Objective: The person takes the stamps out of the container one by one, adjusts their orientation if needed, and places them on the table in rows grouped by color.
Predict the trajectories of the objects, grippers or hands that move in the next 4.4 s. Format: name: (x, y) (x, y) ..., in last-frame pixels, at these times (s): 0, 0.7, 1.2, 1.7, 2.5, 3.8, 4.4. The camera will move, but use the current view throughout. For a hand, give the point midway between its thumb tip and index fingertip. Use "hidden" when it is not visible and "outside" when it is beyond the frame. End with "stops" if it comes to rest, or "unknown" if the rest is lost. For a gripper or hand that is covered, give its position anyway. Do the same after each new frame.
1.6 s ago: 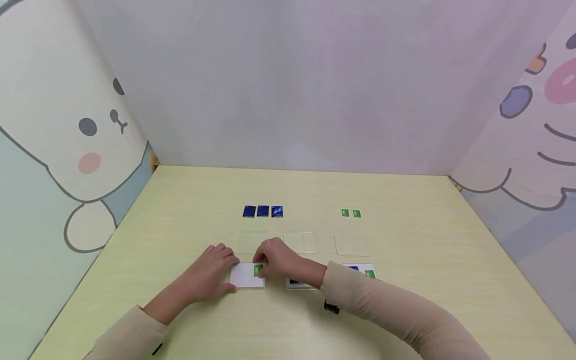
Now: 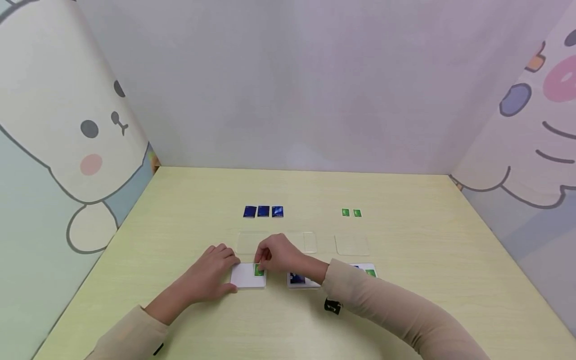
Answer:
small green stamp: (259, 270) (261, 268) (263, 267) (268, 268) (276, 264) (290, 259) (295, 257)
right hand: (256, 270) (259, 267) (261, 265) (265, 266) (273, 261) (289, 257) (293, 254)

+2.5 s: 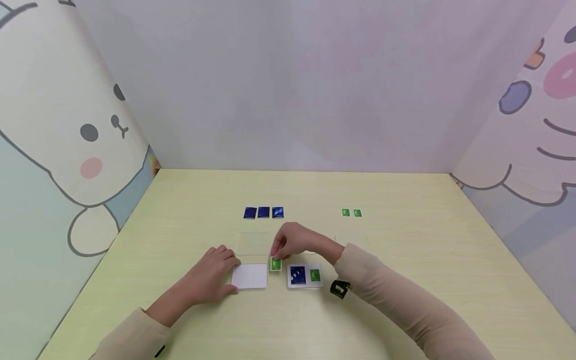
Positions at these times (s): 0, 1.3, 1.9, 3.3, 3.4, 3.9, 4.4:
small green stamp: (276, 265) (291, 259) (295, 258) (306, 252) (307, 251) (310, 248) (313, 243)
right hand: (273, 262) (289, 257) (294, 254) (306, 249) (307, 249) (312, 245) (314, 241)

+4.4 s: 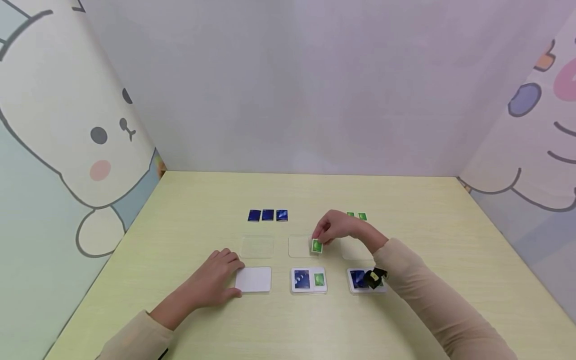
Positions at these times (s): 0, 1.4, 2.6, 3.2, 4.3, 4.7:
small green stamp: (317, 246) (325, 230) (330, 226) (335, 222) (340, 214) (340, 215)
right hand: (318, 244) (326, 227) (332, 223) (336, 219) (341, 212) (340, 210)

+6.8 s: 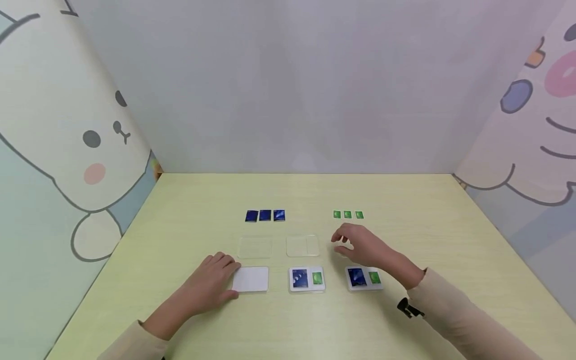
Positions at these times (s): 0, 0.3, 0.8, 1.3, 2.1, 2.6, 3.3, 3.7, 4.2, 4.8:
left hand: (236, 285) (239, 282) (244, 280) (256, 279) (277, 277) (288, 274) (295, 281) (296, 285) stops
right hand: (336, 250) (335, 258) (334, 267) (333, 274) (326, 281) (320, 285) (315, 287) stops

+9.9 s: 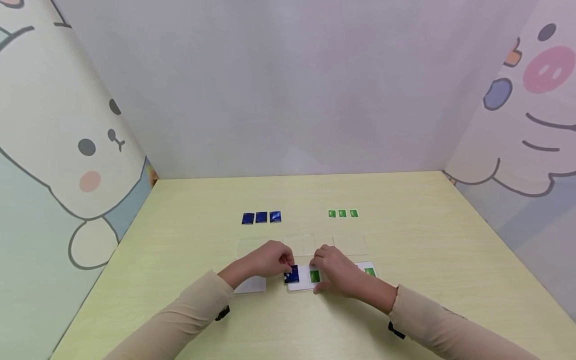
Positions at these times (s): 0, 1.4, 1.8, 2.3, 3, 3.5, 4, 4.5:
dark blue patterned stamp: (292, 274) (285, 274) (278, 270) (271, 265) (261, 261) (254, 256) (251, 257) (247, 254)
left hand: (290, 274) (283, 273) (277, 269) (268, 263) (258, 258) (252, 255) (249, 256) (245, 252)

